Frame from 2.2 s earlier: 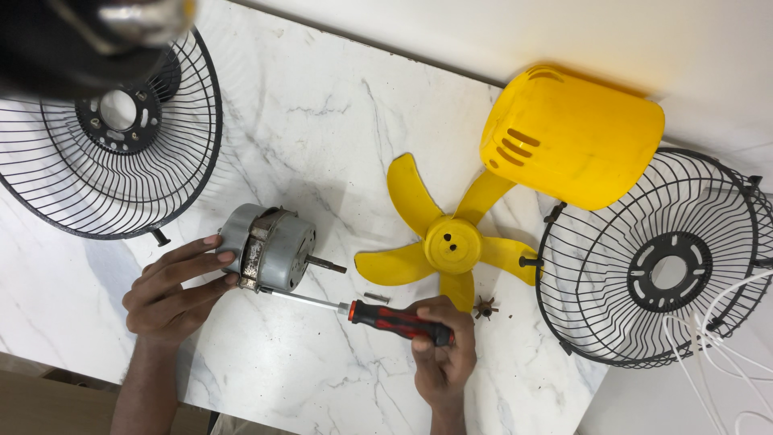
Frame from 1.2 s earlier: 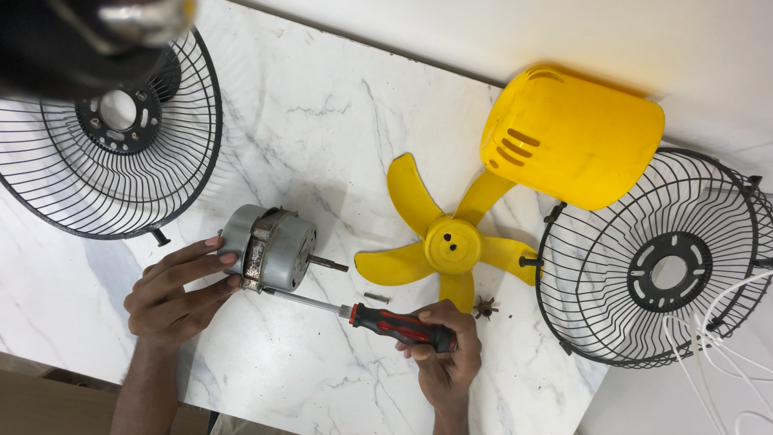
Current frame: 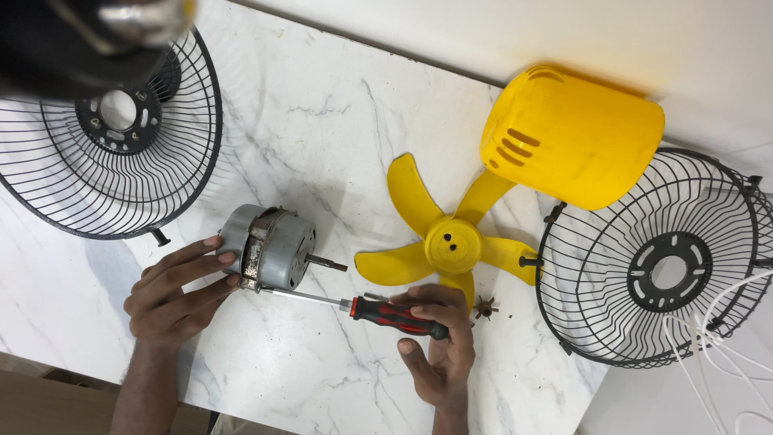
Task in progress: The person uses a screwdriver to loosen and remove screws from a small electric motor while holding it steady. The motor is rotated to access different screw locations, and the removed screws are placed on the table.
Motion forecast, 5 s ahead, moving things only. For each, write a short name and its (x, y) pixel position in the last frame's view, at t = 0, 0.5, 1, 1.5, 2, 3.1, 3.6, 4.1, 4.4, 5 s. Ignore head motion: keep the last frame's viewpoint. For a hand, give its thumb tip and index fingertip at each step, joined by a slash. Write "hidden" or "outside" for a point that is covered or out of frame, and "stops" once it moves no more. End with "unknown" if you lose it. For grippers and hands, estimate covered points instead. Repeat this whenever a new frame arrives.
right hand: (403, 341)/(419, 314) (404, 334)/(424, 314) (401, 329)/(416, 298) (404, 337)/(422, 309) (400, 336)/(420, 312) (399, 330)/(420, 312) (400, 321)/(421, 296) (397, 341)/(421, 311) (398, 324)/(414, 301) (403, 345)/(426, 321)

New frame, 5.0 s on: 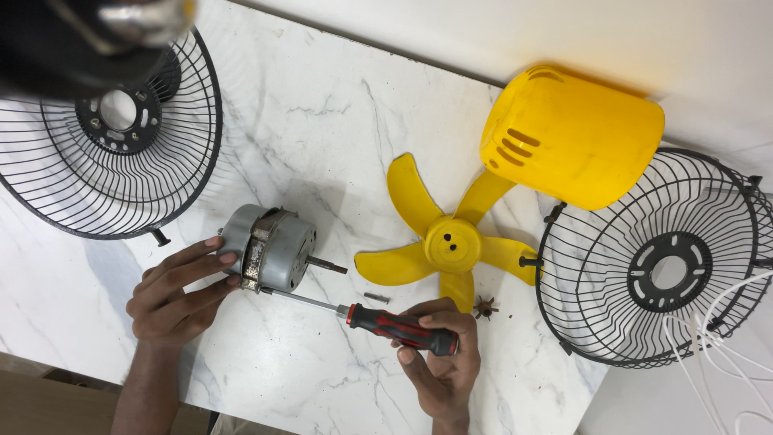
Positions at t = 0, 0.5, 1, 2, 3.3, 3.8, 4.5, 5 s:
right hand: (403, 345)/(427, 321) (412, 323)/(427, 302) (403, 356)/(423, 327) (400, 332)/(420, 306) (400, 345)/(418, 316) (413, 314)/(421, 303) (422, 329)/(425, 304) (398, 351)/(410, 327)

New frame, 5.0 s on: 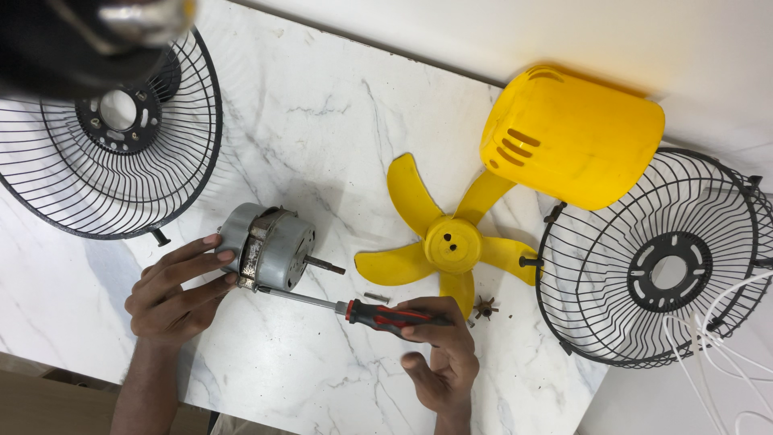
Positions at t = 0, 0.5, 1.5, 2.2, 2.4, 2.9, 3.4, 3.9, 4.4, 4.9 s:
right hand: (398, 350)/(409, 326) (398, 333)/(410, 305) (403, 349)/(423, 332) (403, 333)/(416, 305) (401, 331)/(418, 312) (398, 330)/(414, 301) (402, 333)/(418, 302) (401, 336)/(421, 312) (402, 335)/(418, 313) (394, 331)/(415, 304)

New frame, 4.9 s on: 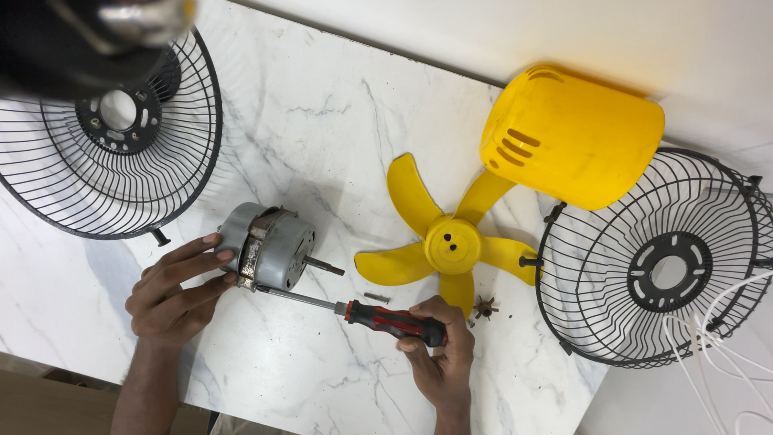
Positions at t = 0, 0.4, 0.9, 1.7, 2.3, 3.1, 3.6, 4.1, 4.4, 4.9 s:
right hand: (394, 332)/(416, 305) (399, 329)/(419, 302) (400, 337)/(419, 317) (393, 332)/(410, 306) (396, 342)/(423, 318) (391, 337)/(413, 311) (385, 333)/(412, 301) (403, 338)/(424, 318) (405, 342)/(424, 316) (398, 329)/(419, 305)

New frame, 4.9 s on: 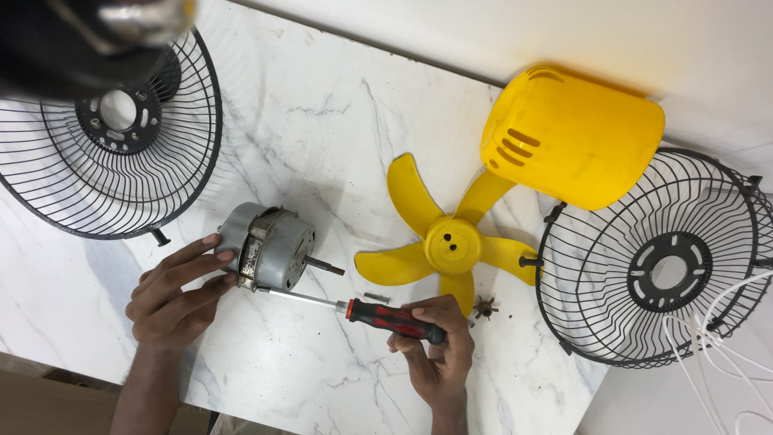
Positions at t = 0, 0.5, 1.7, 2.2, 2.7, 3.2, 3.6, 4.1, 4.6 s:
grey electric motor: (267, 249) (267, 249) (271, 249) (271, 250) (272, 251) (272, 251) (277, 247) (279, 250) (271, 266)
red and black screwdriver: (360, 312) (359, 315) (356, 326) (355, 332) (346, 343) (348, 339) (400, 315) (409, 264) (374, 279)
left hand: (239, 271)/(225, 282) (240, 270)/(226, 283) (240, 270)/(234, 278) (239, 270)/(240, 278) (236, 267)/(238, 278) (237, 271)/(237, 280) (249, 274)/(251, 279) (304, 280)/(242, 256) (252, 299)/(198, 242)
right hand: (398, 328)/(419, 305) (400, 354)/(422, 323) (378, 352)/(399, 332) (371, 335)/(372, 323) (348, 345)/(367, 331) (347, 352)/(363, 329) (401, 325)/(410, 308) (400, 284)/(427, 275) (318, 324)/(344, 293)

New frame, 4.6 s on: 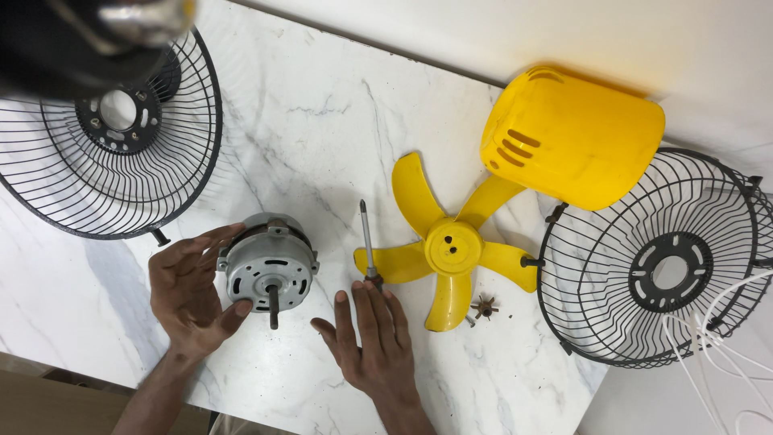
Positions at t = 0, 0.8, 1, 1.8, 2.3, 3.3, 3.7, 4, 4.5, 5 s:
grey electric motor: (269, 265) (281, 286) (278, 295) (266, 286) (271, 286) (261, 271) (257, 278) (263, 289) (262, 308) (274, 306)
red and black screwdriver: (373, 278) (327, 271) (328, 274) (394, 258) (315, 273) (320, 281) stops
long metal screw: (376, 298) (376, 298) (376, 298) (376, 298) (376, 298) (370, 304) (374, 301) (367, 297) (316, 327) (290, 347)
left hand: (250, 297)/(196, 240) (266, 360)/(238, 257) (279, 327)/(275, 284) (271, 333)/(253, 254) (254, 345)/(251, 256) (277, 318)/(246, 237) (271, 316)/(250, 253) (268, 323)/(253, 293) (257, 343)/(268, 312) (257, 332)/(268, 326)
right hand: (316, 322)/(343, 292) (337, 305)/(333, 279) (336, 303)/(334, 278) (394, 295)/(394, 269) (302, 326)/(316, 286) (376, 332)/(388, 307) (386, 335)/(389, 308) (372, 320)/(371, 304) (335, 346)/(323, 331) (296, 359)/(303, 357)

